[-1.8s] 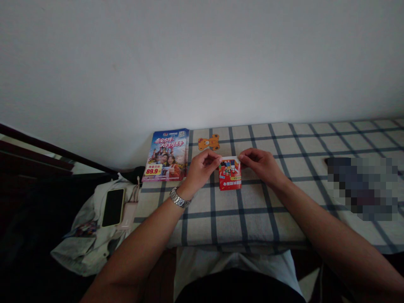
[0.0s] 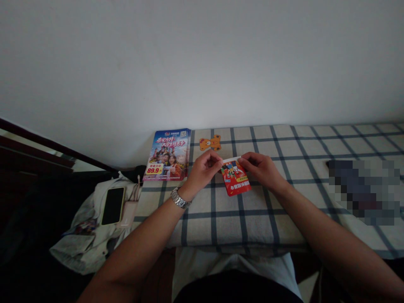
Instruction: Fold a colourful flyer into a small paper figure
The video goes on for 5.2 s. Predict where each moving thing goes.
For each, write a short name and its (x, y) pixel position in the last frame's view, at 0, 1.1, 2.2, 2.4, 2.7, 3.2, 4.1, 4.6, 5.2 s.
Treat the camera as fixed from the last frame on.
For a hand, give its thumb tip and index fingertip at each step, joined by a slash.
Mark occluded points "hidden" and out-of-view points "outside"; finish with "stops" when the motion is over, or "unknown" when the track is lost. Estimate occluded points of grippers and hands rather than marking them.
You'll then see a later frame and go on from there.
red and white folded flyer: (235, 176) (235, 179) (236, 174) (233, 178) (231, 177) (230, 176) (234, 167) (230, 161) (231, 161)
left hand: (226, 162)/(220, 164) (228, 166)/(225, 168) (227, 166)/(225, 167) (232, 168)/(231, 169) (227, 166)/(226, 167) (230, 168)/(229, 171) (228, 172)/(235, 163) (230, 176)/(234, 160) (230, 175)/(233, 161)
right hand: (239, 160)/(239, 166) (237, 163)/(240, 165) (237, 165)/(237, 168) (235, 170)/(234, 173) (235, 168)/(233, 170) (233, 169)/(231, 171) (240, 157)/(237, 157) (236, 166)/(232, 150) (233, 168)/(233, 151)

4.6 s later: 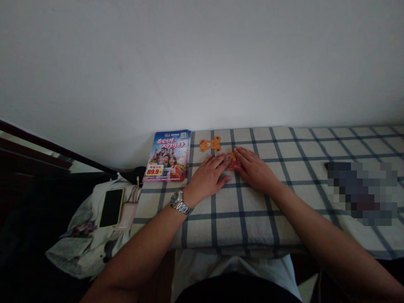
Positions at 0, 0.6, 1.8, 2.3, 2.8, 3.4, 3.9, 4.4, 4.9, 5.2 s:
left hand: (230, 178)/(234, 161) (230, 176)/(233, 162) (230, 176)/(231, 162) (230, 179)/(234, 169) (229, 171)/(233, 166) (222, 169)/(235, 163) (214, 161)/(219, 155) (224, 171)/(227, 163) (227, 173)/(227, 162) (228, 174)/(230, 165)
right hand: (236, 167)/(232, 151) (233, 169)/(233, 152) (238, 166)/(232, 154) (237, 168)/(230, 156) (239, 163)/(235, 156) (236, 170)/(238, 164) (240, 168)/(234, 159) (241, 167)/(235, 159) (241, 176)/(235, 160) (243, 169)/(238, 167)

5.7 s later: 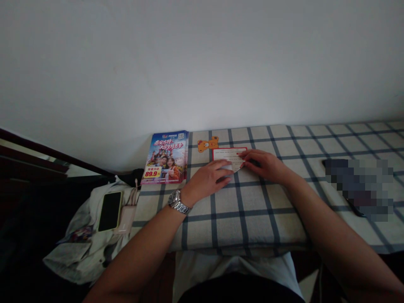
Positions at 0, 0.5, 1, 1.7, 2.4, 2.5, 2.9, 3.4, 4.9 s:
right hand: (246, 165)/(243, 166) (241, 162)/(240, 159) (238, 161)/(239, 160) (242, 167)/(234, 159) (241, 174)/(230, 165) (242, 172)/(230, 165) (242, 174)/(231, 165) (242, 174)/(230, 163) (242, 175)/(232, 170)

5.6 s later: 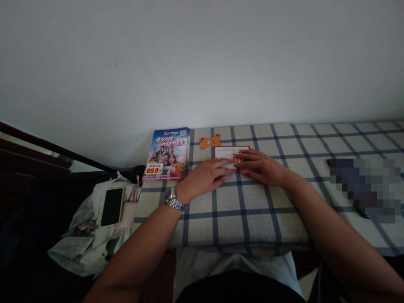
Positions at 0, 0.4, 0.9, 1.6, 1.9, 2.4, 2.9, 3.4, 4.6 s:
left hand: (225, 178)/(236, 173) (225, 177)/(236, 172) (227, 178)/(235, 173) (228, 181)/(235, 174) (228, 182)/(235, 174) (229, 184)/(235, 175) (227, 176)/(232, 170) (227, 179)/(234, 174) (232, 185)/(236, 175)

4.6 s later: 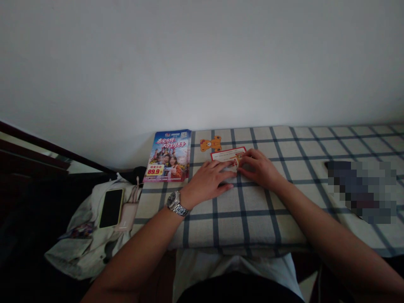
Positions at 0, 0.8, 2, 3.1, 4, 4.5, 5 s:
left hand: (232, 187)/(236, 176) (232, 188)/(236, 177) (228, 182)/(236, 175) (225, 179)/(231, 174) (219, 175)/(227, 174) (223, 168)/(226, 158) (224, 165)/(224, 157)
right hand: (239, 168)/(240, 168) (241, 164)/(243, 166) (240, 167)/(236, 165) (242, 177)/(234, 175) (239, 174)/(233, 172) (238, 178)/(231, 174) (237, 180)/(230, 177)

